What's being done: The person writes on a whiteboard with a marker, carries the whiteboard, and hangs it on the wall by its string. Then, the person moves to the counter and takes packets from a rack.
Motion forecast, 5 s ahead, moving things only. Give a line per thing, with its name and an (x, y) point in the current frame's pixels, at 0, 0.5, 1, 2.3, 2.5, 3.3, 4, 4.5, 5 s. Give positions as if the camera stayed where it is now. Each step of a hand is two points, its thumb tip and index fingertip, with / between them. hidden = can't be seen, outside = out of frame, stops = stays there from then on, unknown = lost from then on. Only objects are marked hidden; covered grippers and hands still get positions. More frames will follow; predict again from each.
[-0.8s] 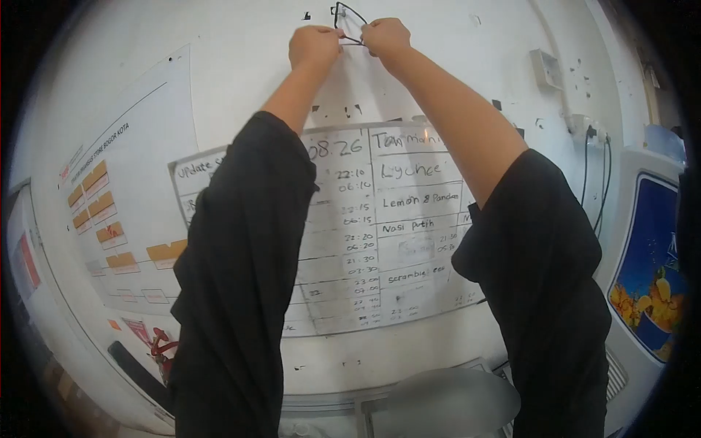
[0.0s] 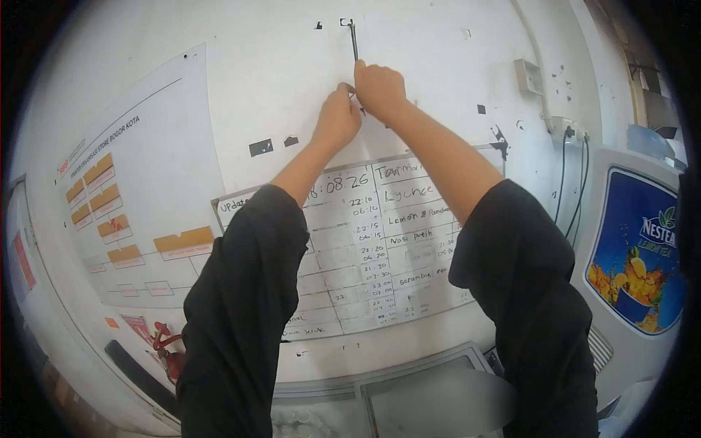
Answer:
whiteboard with hanging string: (367, 245) (418, 296) hidden hidden hidden hidden hidden hidden hidden
left hand: (358, 106)/(351, 88) (373, 293)/(339, 246) unknown
right hand: (362, 82)/(365, 77) (409, 429)/(417, 416) unknown

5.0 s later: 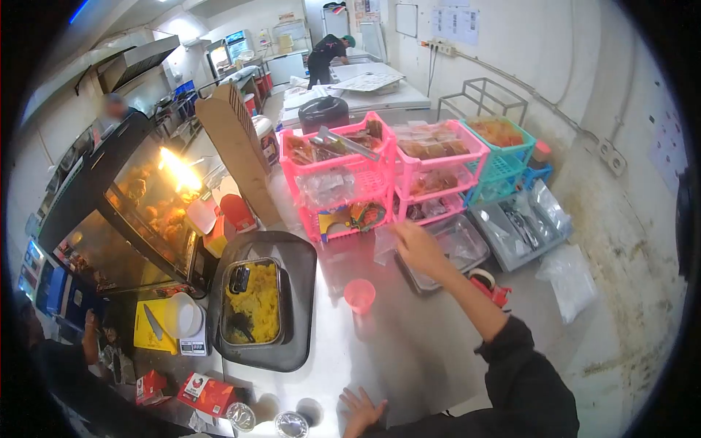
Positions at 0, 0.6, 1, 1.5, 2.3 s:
metal tongs: (346, 143) (329, 152) stops
clear packet of brown sauce: hidden hidden hidden (359, 132) (370, 111)
right hand: (399, 238)/(395, 228) (332, 171)/(338, 161) (345, 151)/(349, 150) (365, 125)/(365, 126) (378, 106)/(375, 108)

